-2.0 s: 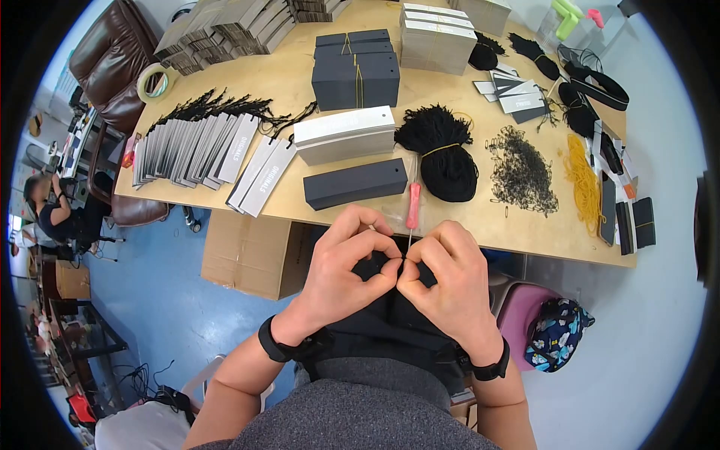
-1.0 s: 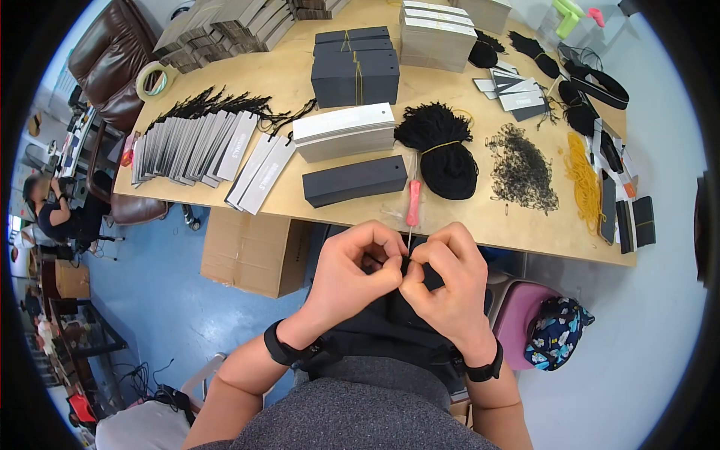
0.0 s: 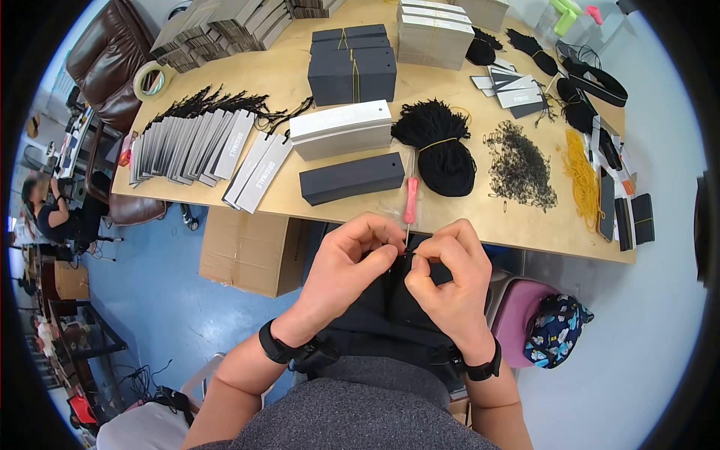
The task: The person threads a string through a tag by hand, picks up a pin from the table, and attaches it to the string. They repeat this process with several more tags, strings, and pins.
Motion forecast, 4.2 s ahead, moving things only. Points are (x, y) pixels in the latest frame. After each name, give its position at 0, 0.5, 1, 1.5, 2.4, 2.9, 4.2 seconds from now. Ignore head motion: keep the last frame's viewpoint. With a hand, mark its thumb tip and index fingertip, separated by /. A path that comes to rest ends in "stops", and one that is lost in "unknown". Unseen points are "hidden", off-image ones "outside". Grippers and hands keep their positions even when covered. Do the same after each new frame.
black string: (401, 253) (405, 252) (400, 255) (409, 258) (395, 268) (396, 267) (390, 277)
small black safety pin: (413, 254) (417, 250) (405, 249) (410, 254) (396, 264) stops
left hand: (396, 254)/(401, 246) (401, 254)/(407, 247) (392, 256)/(396, 251) (400, 265)/(405, 254) (391, 270)/(394, 270) (388, 269)/(393, 267) (370, 279)/(372, 275)
right hand: (418, 261)/(421, 255) (422, 253)/(425, 248) (408, 256)/(408, 244) (417, 256)/(416, 251) (417, 282)/(411, 256) (414, 277)/(418, 255) (417, 270)/(424, 267)

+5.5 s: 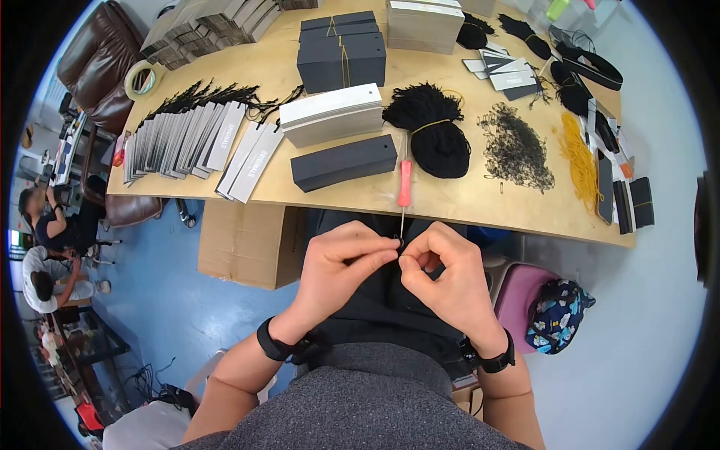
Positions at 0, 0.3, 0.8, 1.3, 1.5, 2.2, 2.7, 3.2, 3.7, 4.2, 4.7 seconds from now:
white paper tag: (330, 102) (330, 102) (330, 102) (330, 102) (330, 102) (330, 102) (330, 102) (330, 102) (331, 95) (347, 152) (366, 245)
left hand: (389, 256)/(392, 240) (387, 262)/(388, 252) (387, 263)/(393, 259) (381, 254)/(381, 252) (382, 247)/(382, 244) (387, 252)/(400, 242) (367, 251)/(378, 229) (374, 210)/(389, 173) (343, 105)/(340, 79) (359, 160)/(359, 137) (376, 258)/(383, 227)
right hand: (404, 263)/(413, 260) (405, 259)/(412, 249) (405, 266)/(399, 254) (401, 255)/(400, 244) (402, 254)/(408, 242) (413, 252)/(422, 243) (470, 252)/(477, 243) (419, 248)/(421, 245) (420, 269)/(424, 266) (420, 273)/(425, 270) (431, 280)/(436, 276)

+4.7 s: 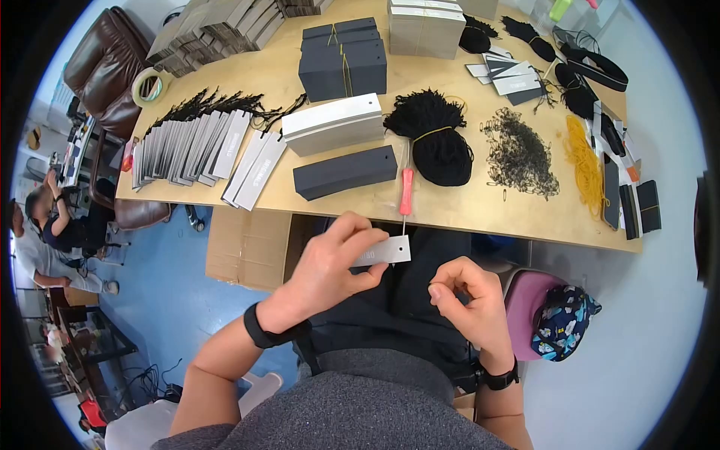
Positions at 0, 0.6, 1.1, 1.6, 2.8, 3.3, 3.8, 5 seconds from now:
black string: (397, 257) (397, 257) (392, 263) (396, 263) (386, 291) (288, 109) (291, 107) hidden
white paper tag: (367, 253) (376, 243) (363, 268) (356, 270) (323, 303) (264, 157) (264, 178) (264, 178)
left hand: (377, 266)/(383, 236) (392, 248)/(395, 228) (374, 275)/(384, 258) (369, 276)/(381, 264) (323, 308)/(354, 284) (261, 161)/(270, 128) (331, 238)/(347, 227) (416, 212)/(436, 221)
right hand: (430, 289)/(435, 285) (416, 254)/(421, 253) (409, 268)/(406, 261) (420, 251)/(408, 263) (434, 276)/(436, 283) (421, 294)/(408, 283) (441, 170)/(447, 159) (399, 302)/(398, 294)

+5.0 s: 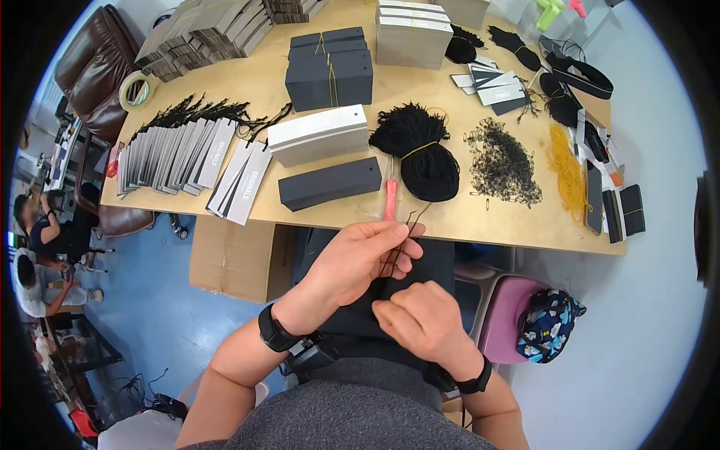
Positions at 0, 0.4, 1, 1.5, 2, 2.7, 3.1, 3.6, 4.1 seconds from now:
black string: (395, 252) (393, 242) (398, 266) (398, 274) (395, 263) (392, 250) (394, 252) (394, 257) (385, 263)
small black safety pin: (487, 205) (487, 205) (487, 205) (487, 205) (489, 205) (437, 234) (398, 254) (397, 256) hidden
left hand: (400, 223)/(420, 231) (392, 241)/(406, 244) (395, 269)/(406, 271) (397, 281)/(400, 278) (388, 266)/(393, 262) (386, 255)/(391, 250) (386, 256)/(389, 253) (386, 260)/(391, 257) (374, 262)/(382, 250)
right hand: (385, 311)/(384, 304) (409, 284)/(417, 268) (407, 265)/(405, 252) (406, 277)/(408, 266) (492, 213)/(496, 214) (416, 246)/(404, 261) (408, 249)/(397, 265) (405, 266)/(410, 255) (394, 266)/(401, 263)

